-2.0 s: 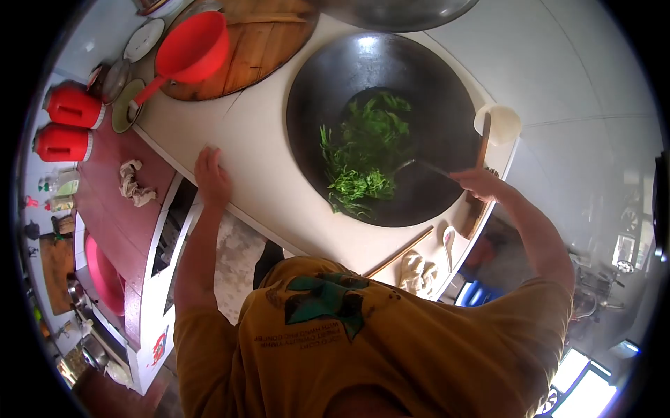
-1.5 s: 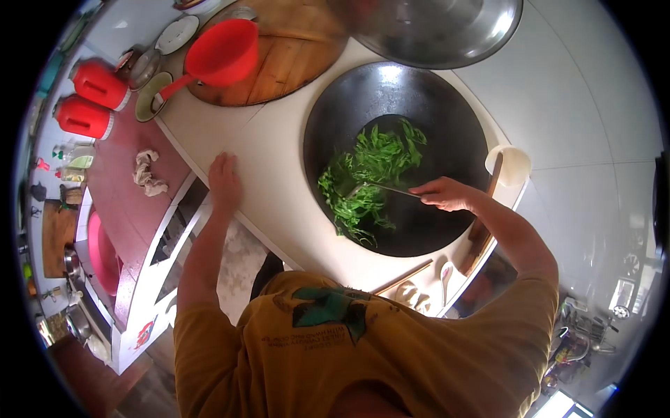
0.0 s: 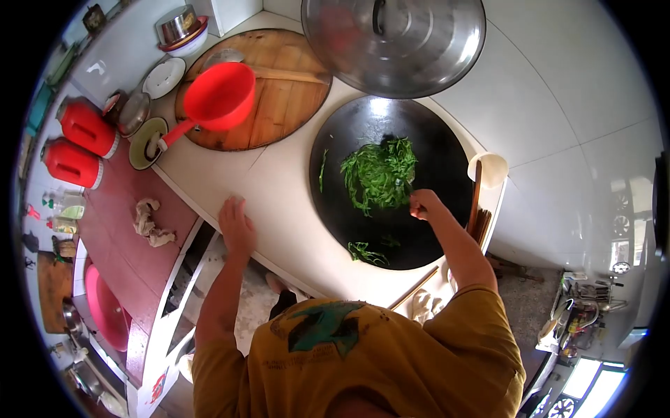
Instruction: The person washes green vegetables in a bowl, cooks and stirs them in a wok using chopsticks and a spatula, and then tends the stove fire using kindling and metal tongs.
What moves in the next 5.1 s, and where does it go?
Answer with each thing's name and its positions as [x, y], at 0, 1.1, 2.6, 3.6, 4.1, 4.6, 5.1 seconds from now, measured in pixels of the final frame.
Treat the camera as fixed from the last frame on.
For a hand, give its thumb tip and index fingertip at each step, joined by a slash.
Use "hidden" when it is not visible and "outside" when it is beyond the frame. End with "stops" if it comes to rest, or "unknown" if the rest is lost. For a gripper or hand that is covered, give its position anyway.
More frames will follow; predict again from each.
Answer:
metal spatula: [410, 188] [361, 211] [424, 234] [424, 234] [424, 234] [426, 236] [419, 215]
leafy green vegetables: [379, 175] [361, 185] [383, 181] stops
brown bamboo pot brush: [482, 227] [482, 227] [480, 232] [301, 221] [186, 241] [140, 218] [151, 188]
left hand: [243, 218]/[242, 201] [244, 220]/[243, 204] [247, 218]/[248, 201] [310, 241]/[307, 237] [199, 253]/[197, 254] [157, 221]/[153, 215] [157, 190]/[154, 197]
right hand: [409, 197]/[417, 197] [394, 262]/[383, 231] [471, 253]/[482, 250] [470, 220]/[475, 212] [482, 238]/[483, 238] [439, 271]/[447, 259] [431, 238]/[430, 227]

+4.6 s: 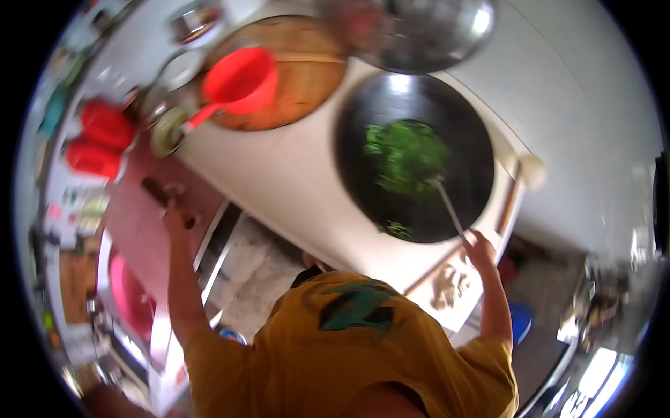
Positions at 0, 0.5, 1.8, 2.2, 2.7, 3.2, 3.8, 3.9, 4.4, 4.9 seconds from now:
metal spatula: [450, 209] [443, 187] [491, 151] [509, 186] [488, 248] [425, 201] [474, 164] [475, 174] [430, 164] [454, 129]
leafy green vegetables: [406, 157] [404, 155] [406, 157] [414, 159] [414, 163] [410, 159] [415, 160] [408, 165] [396, 148] [406, 141]
brown bamboo pot brush: [166, 201] [177, 173] stops
left hand: [184, 203]/[179, 198] [182, 175]/[179, 182] [297, 203]/[291, 188] stops
right hand: [464, 243]/[472, 232] [455, 210]/[454, 198] [520, 169]/[507, 158] [530, 212]/[522, 200] [503, 279]/[500, 268] [437, 221]/[433, 216] [494, 187]/[490, 180] [500, 190]/[495, 183] [443, 183]/[440, 176] [450, 139]/[455, 146]

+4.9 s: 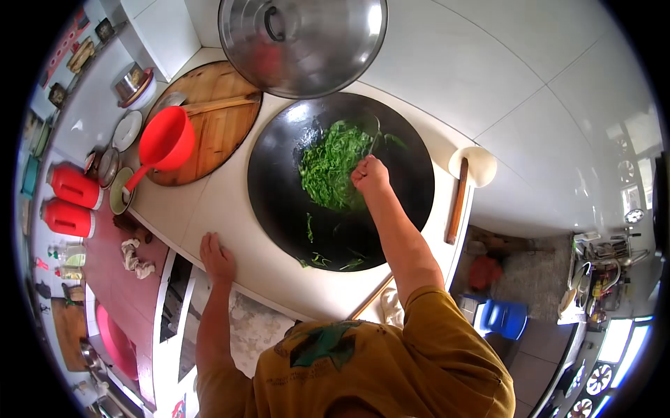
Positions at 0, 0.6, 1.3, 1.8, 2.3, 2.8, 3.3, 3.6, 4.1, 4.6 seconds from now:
metal spatula: [375, 142] [407, 164] [331, 173] [314, 121] [287, 119] [304, 164] [322, 210] [351, 206] [355, 198] [359, 222]
leafy green vegetables: [335, 165] [329, 182] [306, 174] [305, 172] [289, 180] [280, 183] [295, 200] [320, 189] [319, 178] [332, 182]
right hand: [366, 155]/[371, 162] [422, 182]/[426, 183] [338, 174]/[348, 169] [320, 130]/[317, 130] [300, 133]/[295, 136] [294, 170]/[299, 165] [362, 224]/[345, 212] [383, 221]/[369, 206] [384, 227]/[375, 207] [387, 253]/[378, 230]

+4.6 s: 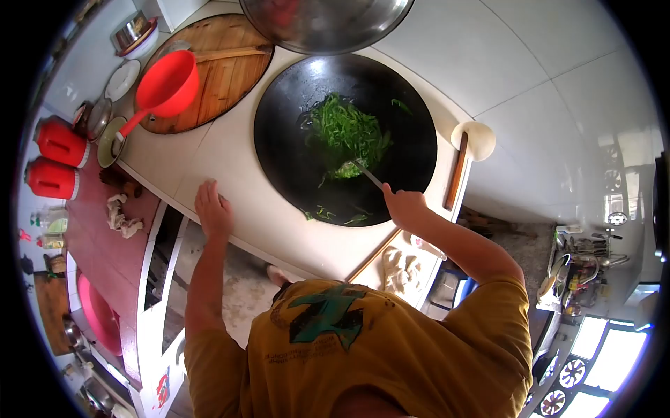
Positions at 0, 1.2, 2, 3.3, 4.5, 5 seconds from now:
metal spatula: [370, 176] [359, 170] [368, 155] [338, 158] [371, 150] [363, 161]
leafy green vegetables: [347, 134] [342, 144] [336, 140] [331, 135] [334, 136] [337, 138]
right hand: [396, 208]/[387, 185] [388, 140]/[383, 148] [379, 141]/[380, 149] [343, 145]/[345, 151] [375, 143]/[373, 145] [368, 165]/[367, 164]

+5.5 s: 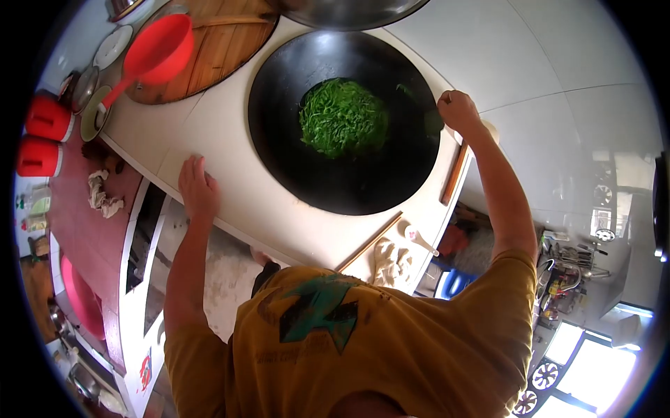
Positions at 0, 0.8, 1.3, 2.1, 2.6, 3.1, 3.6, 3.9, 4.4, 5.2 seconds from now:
metal spatula: [437, 115] [367, 114] [353, 161] [351, 178] [351, 178] [351, 178] [351, 178] [351, 178] [351, 178] hidden
left hand: [206, 176]/[202, 158] [205, 176]/[202, 157] [206, 178]/[201, 159] [204, 175]/[203, 163] [232, 313]/[236, 309] [318, 330]/[317, 328] [388, 341]/[387, 339] [420, 328]/[417, 329] [431, 306]/[425, 307] [397, 219]/[393, 213]
right hand: [441, 100]/[440, 102] [381, 133]/[378, 130] [349, 197]/[350, 195] [385, 264]/[390, 261] [320, 372]/[320, 371] [366, 384]/[365, 380] [410, 357]/[409, 352] [429, 337]/[428, 333] [458, 277]/[455, 275] [429, 166]/[428, 158]

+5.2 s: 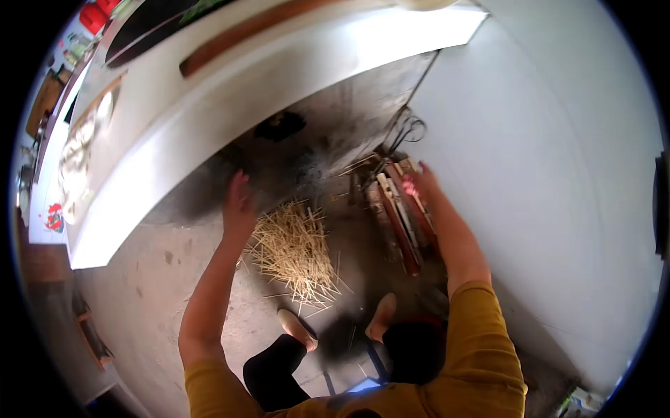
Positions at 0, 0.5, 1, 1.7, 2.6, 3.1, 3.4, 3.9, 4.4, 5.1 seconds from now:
iron fire tongs: [399, 138] [398, 143] [389, 263] [363, 240] [350, 265] [309, 238] [297, 223] [294, 212] [294, 159] [298, 153]
dark metal stove door: [274, 141] [271, 137] [249, 179] stops
left hand: [252, 197]/[241, 173] [278, 191]/[261, 173] [94, 253]/[67, 241] [95, 243]/[70, 228] [90, 237]/[66, 223] [92, 238]/[69, 224] [91, 238]/[69, 226] [92, 241]/[71, 229] [92, 241]/[70, 228] [91, 242]/[67, 220]
right hand: [411, 172]/[419, 163] [418, 139]/[401, 144] [400, 275]/[390, 268] [374, 276]/[362, 244] [370, 289]/[346, 265] [310, 268]/[307, 261] [301, 245]/[295, 246] [309, 247]/[296, 245] [293, 191]/[288, 180] [290, 179]/[293, 190]

